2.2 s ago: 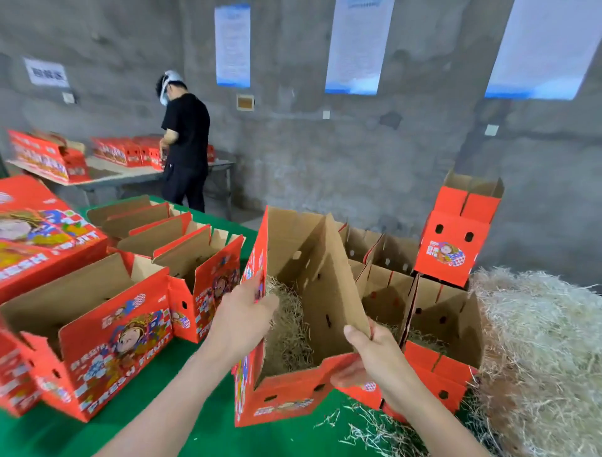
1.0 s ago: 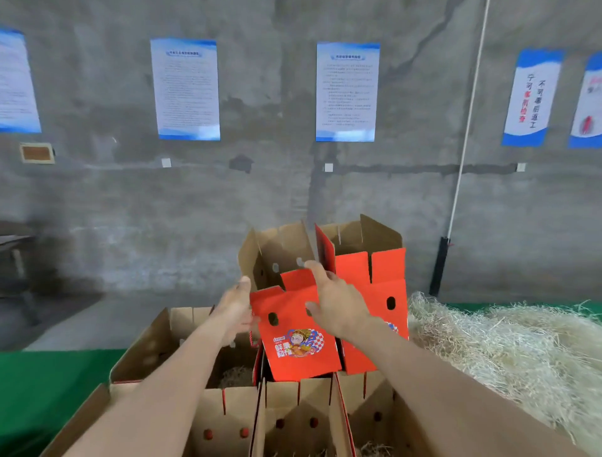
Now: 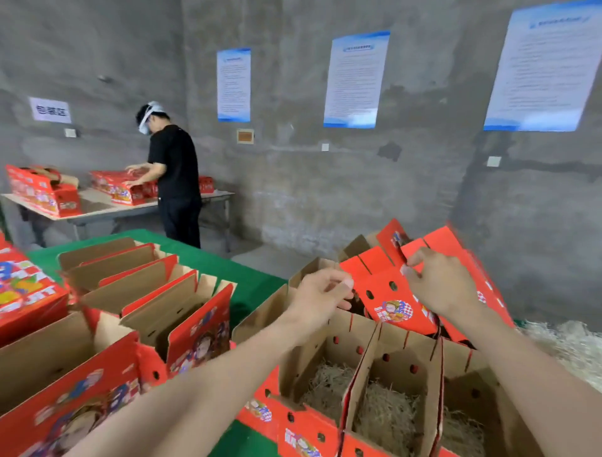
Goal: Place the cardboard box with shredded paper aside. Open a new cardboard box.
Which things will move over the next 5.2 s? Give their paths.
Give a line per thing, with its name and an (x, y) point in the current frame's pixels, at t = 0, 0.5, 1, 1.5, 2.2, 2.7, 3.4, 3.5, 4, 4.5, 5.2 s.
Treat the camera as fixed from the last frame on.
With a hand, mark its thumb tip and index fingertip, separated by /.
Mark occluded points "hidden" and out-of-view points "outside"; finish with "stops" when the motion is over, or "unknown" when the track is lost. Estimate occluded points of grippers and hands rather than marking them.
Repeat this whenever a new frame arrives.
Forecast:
red cardboard fruit box: (25, 292) (25, 292) (25, 292) outside outside (130, 288) outside outside outside outside outside
red cardboard fruit box: (61, 391) (49, 420) (73, 434) (73, 407) (55, 401) (84, 425) (84, 425) (84, 425) (84, 425) hidden hidden
left hand: (347, 281)/(354, 280) (35, 380)/(30, 370) (1, 345)/(10, 353) outside outside (48, 337)/(44, 337) outside/(297, 402) outside/(291, 437) outside outside outside
right hand: (408, 266)/(410, 264) (155, 297)/(157, 307) (71, 368)/(88, 351) (57, 374)/(66, 368) (71, 362)/(83, 374) (190, 280)/(188, 270) outside outside outside outside outside

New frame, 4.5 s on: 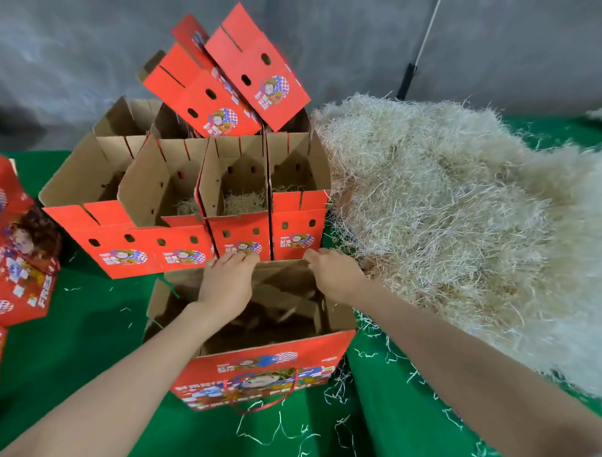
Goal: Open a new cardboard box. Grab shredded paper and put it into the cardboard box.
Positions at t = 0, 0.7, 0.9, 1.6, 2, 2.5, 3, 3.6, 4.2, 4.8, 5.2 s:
red cardboard fruit box: (254, 335) (339, 253) (339, 253) (339, 253) (339, 253) (339, 253) hidden hidden hidden hidden hidden
bunch of shredded paper: hidden hidden (446, 205) (422, 189) (408, 175) (410, 153) (426, 116) (429, 171) (533, 121) (460, 133) (511, 117)
left hand: (242, 267)/(257, 254) (415, 225)/(418, 211) (449, 218)/(425, 171) (397, 154)/(394, 152) (391, 130)/(390, 127) (401, 129)/(410, 125) (455, 156)/(457, 151) (439, 161)/(422, 164) (505, 134)/(468, 113) (437, 131)/(452, 131) (464, 113)/(412, 133)
right hand: (314, 264)/(308, 260) (490, 235)/(502, 163) (480, 218)/(470, 200) (493, 182)/(493, 173) (493, 208)/(468, 193) (454, 163)/(452, 163) (453, 122)/(458, 123) (502, 187)/(494, 175) (580, 105)/(560, 90) (511, 191)/(523, 126) (542, 103)/(553, 75)

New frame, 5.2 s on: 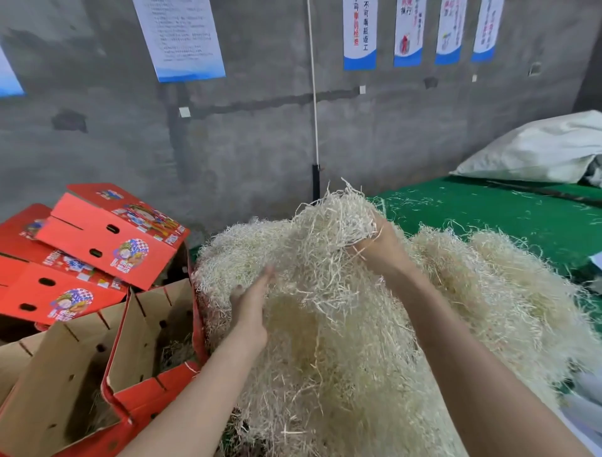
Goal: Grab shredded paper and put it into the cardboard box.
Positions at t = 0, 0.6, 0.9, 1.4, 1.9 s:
bunch of shredded paper: (325, 250) (249, 242) (271, 245) (273, 241) (229, 241)
left hand: (276, 260)/(255, 276) (262, 257)/(260, 254) (302, 275)/(302, 270) (311, 274)/(314, 268) (263, 254)/(265, 255)
right hand: (339, 237)/(333, 212) (337, 230)/(341, 221) (322, 252)/(317, 241) (324, 273)/(318, 243) (404, 311)/(404, 295)

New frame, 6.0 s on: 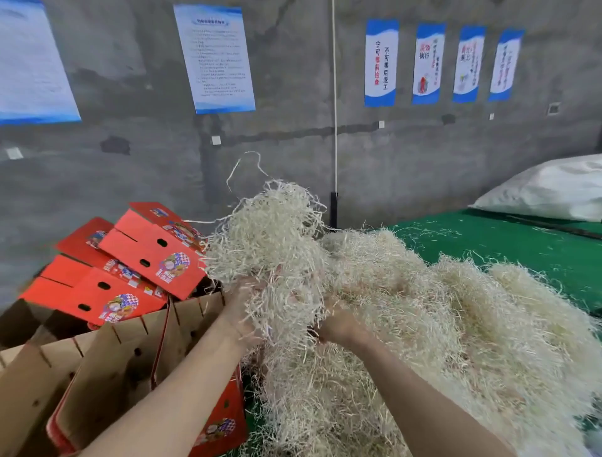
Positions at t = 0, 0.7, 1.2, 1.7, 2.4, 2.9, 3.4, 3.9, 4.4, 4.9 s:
bunch of shredded paper: (273, 254) (198, 325) (112, 354) outside outside outside outside outside outside outside
left hand: (271, 281)/(282, 295) (169, 335)/(174, 335) unknown
right hand: (314, 326)/(309, 326) (365, 317)/(367, 306) (124, 324)/(198, 289) outside outside outside outside outside outside outside

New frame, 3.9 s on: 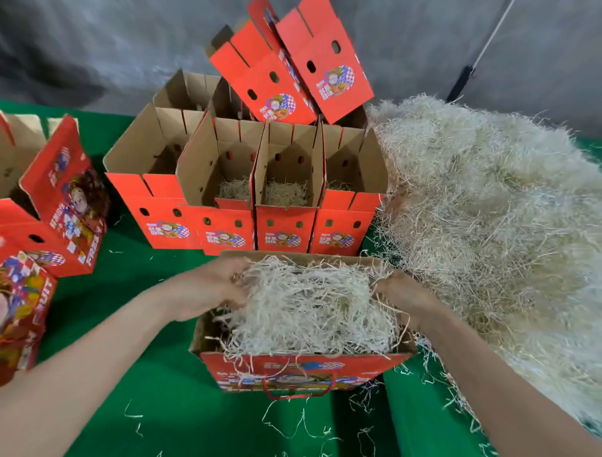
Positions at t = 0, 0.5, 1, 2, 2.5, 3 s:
left hand: (245, 304)/(262, 272) (258, 293)/(258, 292) (288, 305)/(267, 274) (262, 286)/(251, 254) (278, 290)/(276, 284) (221, 291)/(239, 283)
right hand: (363, 288)/(372, 275) (351, 294)/(344, 273) (325, 309)/(349, 279) (351, 288)/(367, 276) (349, 286)/(365, 258) (344, 303)/(349, 295)

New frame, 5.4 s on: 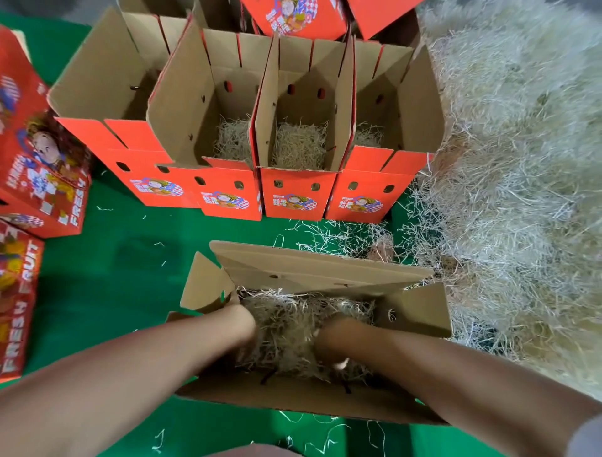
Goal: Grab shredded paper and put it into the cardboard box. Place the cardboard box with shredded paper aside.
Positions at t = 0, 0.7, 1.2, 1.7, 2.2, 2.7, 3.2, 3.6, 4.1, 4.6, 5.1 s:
red cardboard fruit box: (306, 335) (306, 335) (306, 335) (306, 335) (306, 335) (306, 335) (306, 335) (312, 335) (238, 293) (222, 275) outside
bunch of shredded paper: (296, 332) (309, 340) (307, 336) (298, 339) (299, 333) (300, 340) (306, 345) (312, 349) (252, 309) (232, 294) hidden
left hand: (244, 357)/(248, 349) (272, 328)/(281, 326) (287, 363)/(311, 342) (279, 318)/(275, 323) (234, 364)/(234, 355) (247, 324)/(255, 324) (267, 335)/(275, 335) (268, 311)/(250, 337) (191, 277)/(89, 234) (176, 289)/(164, 274) unknown
right hand: (336, 355)/(327, 347) (347, 337)/(340, 327) (349, 357)/(337, 349) (344, 349)/(332, 337) (342, 364)/(330, 360) (351, 344)/(322, 328) (350, 322)/(336, 318) (372, 262)/(375, 248) (298, 230)/(287, 206) (288, 236)/(299, 247) (197, 47)/(182, 39)

